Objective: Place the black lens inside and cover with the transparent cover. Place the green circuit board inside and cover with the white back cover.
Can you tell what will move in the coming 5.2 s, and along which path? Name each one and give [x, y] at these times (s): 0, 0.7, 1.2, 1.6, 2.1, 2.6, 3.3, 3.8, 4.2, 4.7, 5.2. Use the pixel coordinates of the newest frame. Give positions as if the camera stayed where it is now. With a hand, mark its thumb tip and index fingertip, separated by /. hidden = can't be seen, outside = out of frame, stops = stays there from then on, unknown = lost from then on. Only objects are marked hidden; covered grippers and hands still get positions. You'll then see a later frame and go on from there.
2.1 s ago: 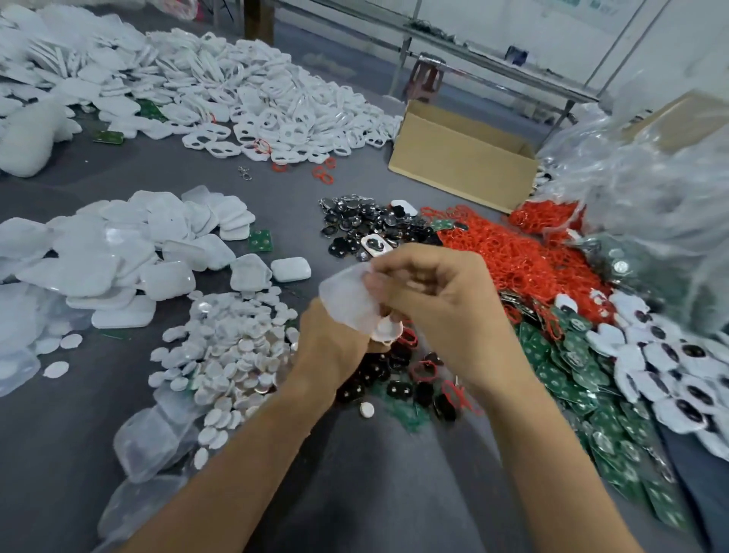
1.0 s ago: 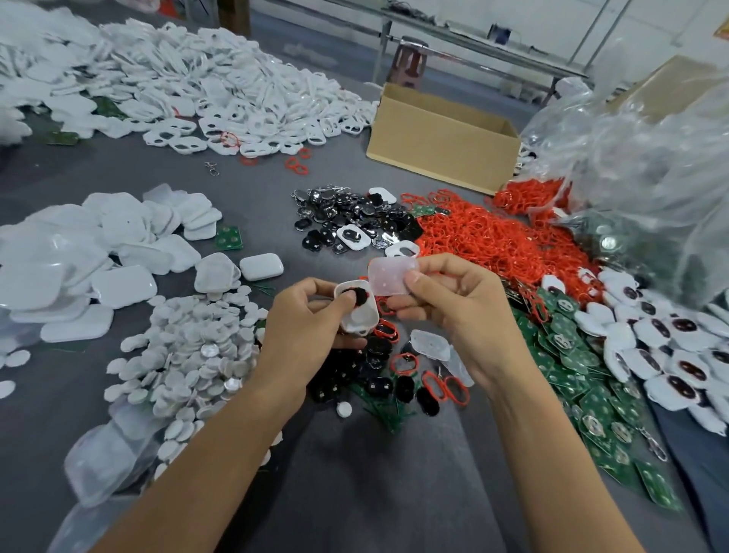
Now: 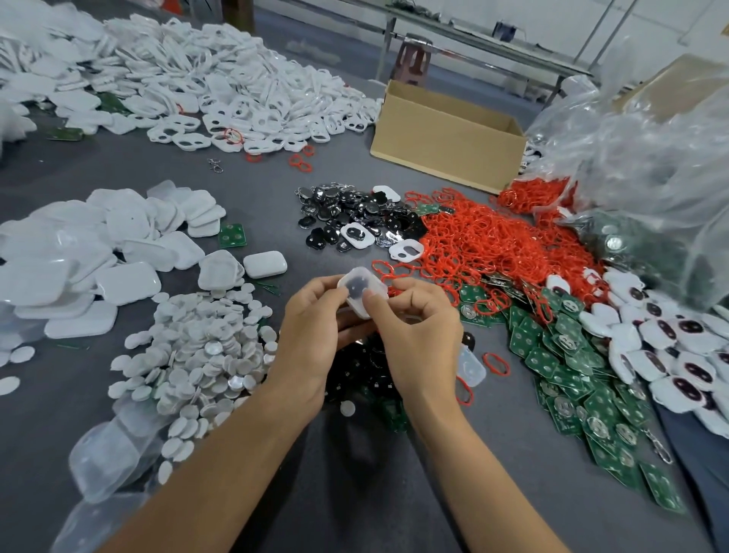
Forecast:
white front shell with black lens: [362, 293] [360, 293] [366, 294] [365, 295] [367, 298] [370, 299] [368, 298] [386, 316] [375, 309] [376, 315] [381, 319]
green circuit board: hidden hidden hidden hidden [472, 297] [476, 286] [395, 271] [386, 313] [376, 305] [376, 310] [383, 318]
left hand: [348, 289]/[365, 281] [351, 287]/[364, 280] [356, 291]/[377, 282] [355, 292]/[372, 282] [354, 294]/[368, 285] [357, 297]/[371, 286] [357, 295]/[374, 284] [371, 304]/[393, 301] [360, 300]/[381, 296] [363, 301]/[386, 300] [370, 305]/[391, 303]
right hand: [368, 293]/[374, 316] [368, 288]/[389, 321] [381, 289]/[381, 292] [390, 279]/[386, 290] [469, 322]/[466, 294] [496, 273]/[486, 296] [407, 283]/[393, 264] [408, 302]/[383, 297] [380, 314]/[377, 278] [380, 321]/[372, 295] [390, 313]/[387, 289]

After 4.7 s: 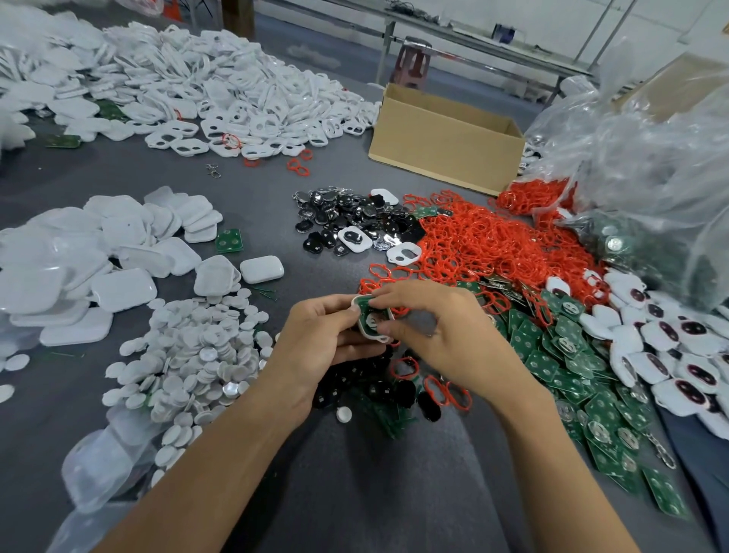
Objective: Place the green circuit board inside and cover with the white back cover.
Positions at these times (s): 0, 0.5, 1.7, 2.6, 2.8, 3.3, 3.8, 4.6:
white front shell with black lens: [372, 319] [377, 324] [370, 314] [369, 313] [368, 312] [368, 312] [370, 316] [365, 306]
green circuit board: [372, 315] [379, 323] [504, 423] [500, 420] [504, 399] [499, 411] stops
left hand: [359, 306]/[382, 304] [366, 309]/[388, 308] [361, 304]/[376, 301] [363, 303]/[378, 299] [364, 302]/[376, 298] [352, 304]/[373, 298] [355, 306]/[376, 301] [346, 300]/[369, 294]
right hand: [376, 325]/[368, 299] [387, 317]/[383, 293] [516, 403]/[495, 402] [494, 462]/[494, 416] [514, 437]/[513, 416] [526, 452]/[519, 425] [534, 444]/[514, 413] [537, 469]/[514, 435]

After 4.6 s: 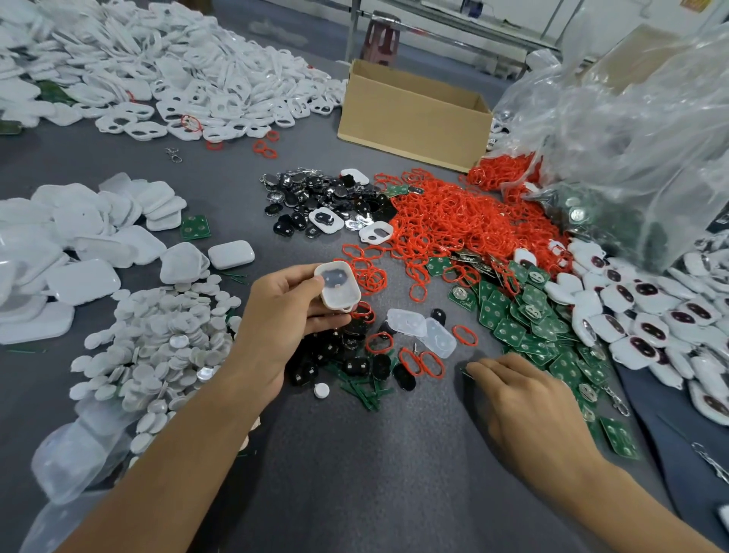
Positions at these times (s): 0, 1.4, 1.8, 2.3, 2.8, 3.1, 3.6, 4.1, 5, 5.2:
white front shell with black lens: [337, 285] [342, 291] [342, 292] [341, 291] [340, 290] [336, 290] [332, 289] [331, 290] [318, 286] [328, 299]
green circuit board: [468, 375] [351, 275] [342, 290] [341, 285] [339, 284] [335, 283] [333, 282] [332, 283] [317, 284] [329, 295]
left hand: [319, 280]/[340, 273] [328, 278]/[349, 272] [331, 279]/[351, 274] [338, 288]/[350, 273] [337, 288]/[348, 271] [332, 282]/[343, 271] [330, 278]/[342, 269] [331, 278]/[340, 270] [312, 278]/[320, 268] [312, 288]/[326, 282]
right hand: [506, 427]/[484, 397] [348, 271]/[353, 257] [339, 282]/[336, 271] [339, 275]/[342, 268] [339, 286]/[339, 266] [335, 285]/[334, 266] [341, 292]/[335, 267] [339, 294]/[334, 268] [382, 251]/[365, 253] [262, 233]/[241, 233]

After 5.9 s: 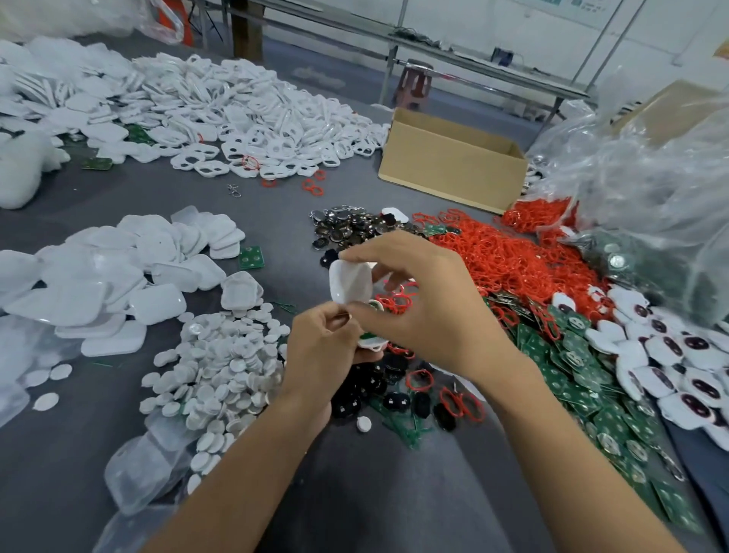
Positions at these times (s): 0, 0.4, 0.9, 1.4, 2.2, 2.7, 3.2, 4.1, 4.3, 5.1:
white front shell with black lens: [371, 327] [367, 326] [371, 322] [370, 323] [376, 329] [382, 339] [382, 330] [374, 324] [363, 314] [366, 318]
green circuit board: [369, 332] [365, 330] [371, 320] [370, 321] [372, 323] [378, 326] [384, 329] [372, 330] [369, 324] [358, 305]
white back cover: [351, 282] [378, 297] [436, 259] [409, 258] [391, 320] [391, 324] [392, 297] [379, 297] [376, 301] [377, 312]
left hand: [360, 320]/[377, 316] [368, 322]/[376, 303] [367, 314]/[372, 305] [367, 313]/[374, 307] [376, 324]/[385, 314] [383, 330]/[391, 321] [377, 321]/[386, 316] [370, 314]/[377, 308] [360, 306]/[365, 299] [365, 314]/[373, 305]
right hand: [356, 301]/[345, 256] [377, 320]/[374, 270] [450, 243]/[400, 264] [437, 248]/[377, 271] [378, 306]/[398, 320] [373, 316]/[401, 318] [388, 309]/[405, 305] [372, 313]/[386, 292] [365, 311]/[389, 306] [370, 315]/[374, 325]

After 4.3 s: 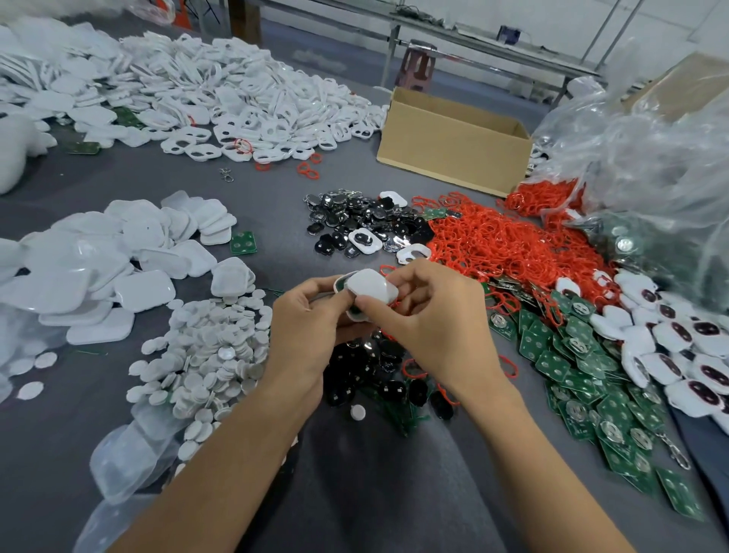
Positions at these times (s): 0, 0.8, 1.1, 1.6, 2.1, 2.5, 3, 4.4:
white front shell with black lens: [358, 300] [361, 305] [369, 305] [374, 310] [379, 318] [388, 307] [382, 301] [392, 310]
green circuit board: [364, 311] [352, 291] hidden hidden hidden hidden hidden hidden
white back cover: [370, 286] [371, 298] [371, 298] [374, 306] [379, 315] [388, 304] [382, 298] [392, 308]
left hand: [354, 292]/[359, 284] [360, 300]/[368, 291] [356, 305]/[375, 292] [370, 296]/[376, 292] [378, 305]/[385, 297] [388, 310]/[389, 286] [382, 304]/[387, 328] [386, 286]/[375, 337]
right hand: [358, 297]/[384, 291] [364, 301]/[369, 311] [365, 303]/[375, 317] [378, 300]/[379, 300] [377, 313]/[386, 308] [390, 296]/[397, 295] [384, 292]/[388, 315] [395, 279]/[400, 294]

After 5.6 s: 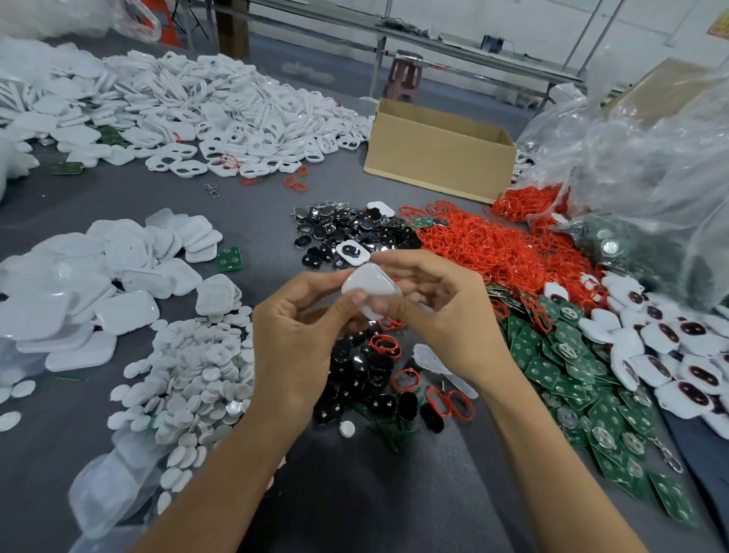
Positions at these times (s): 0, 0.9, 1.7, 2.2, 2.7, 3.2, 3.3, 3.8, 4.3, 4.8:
white front shell with black lens: [371, 293] [370, 287] [373, 287] [365, 307] [367, 313] [368, 301] [384, 294] [373, 286] [373, 303] [365, 303]
white back cover: [371, 290] [368, 284] [373, 280] [365, 301] [367, 310] [368, 298] [382, 284] hidden hidden hidden
left hand: [365, 291]/[359, 271] [382, 297]/[365, 251] [366, 288]/[358, 266] [359, 295]/[355, 284] [355, 296]/[357, 286] [341, 286]/[360, 286] [367, 296]/[377, 286] [375, 313]/[376, 296] [353, 293]/[354, 283] [327, 292]/[353, 278]
right hand: [368, 305]/[371, 258] [369, 300]/[369, 256] [379, 280]/[370, 270] [368, 296]/[365, 301] [361, 302]/[359, 295] [359, 302]/[359, 296] [378, 278]/[377, 292] [374, 298]/[363, 287] [378, 316]/[374, 312] [364, 317]/[351, 309]

